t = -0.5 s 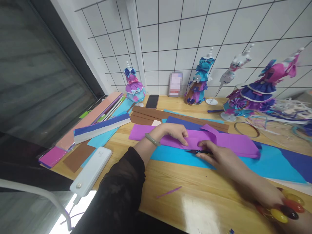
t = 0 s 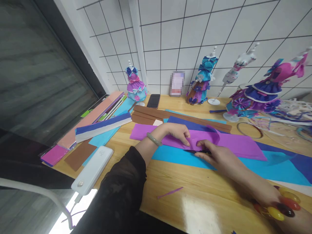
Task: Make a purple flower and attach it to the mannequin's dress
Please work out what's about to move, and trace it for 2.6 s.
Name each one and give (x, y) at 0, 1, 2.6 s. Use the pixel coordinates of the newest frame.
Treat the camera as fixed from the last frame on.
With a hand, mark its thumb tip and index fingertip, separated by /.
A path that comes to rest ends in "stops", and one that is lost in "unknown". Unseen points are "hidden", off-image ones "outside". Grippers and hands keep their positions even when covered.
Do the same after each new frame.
left hand: (190, 147)/(184, 145) (182, 146)/(176, 140) (182, 145)/(176, 140)
right hand: (197, 154)/(197, 147) (198, 154)/(197, 146) (192, 153)/(190, 138)

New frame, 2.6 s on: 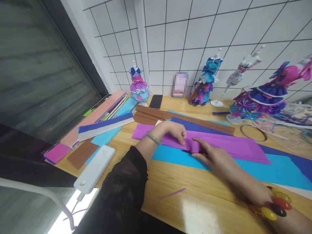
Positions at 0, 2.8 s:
left hand: (185, 146)/(179, 141) (175, 150)/(174, 149)

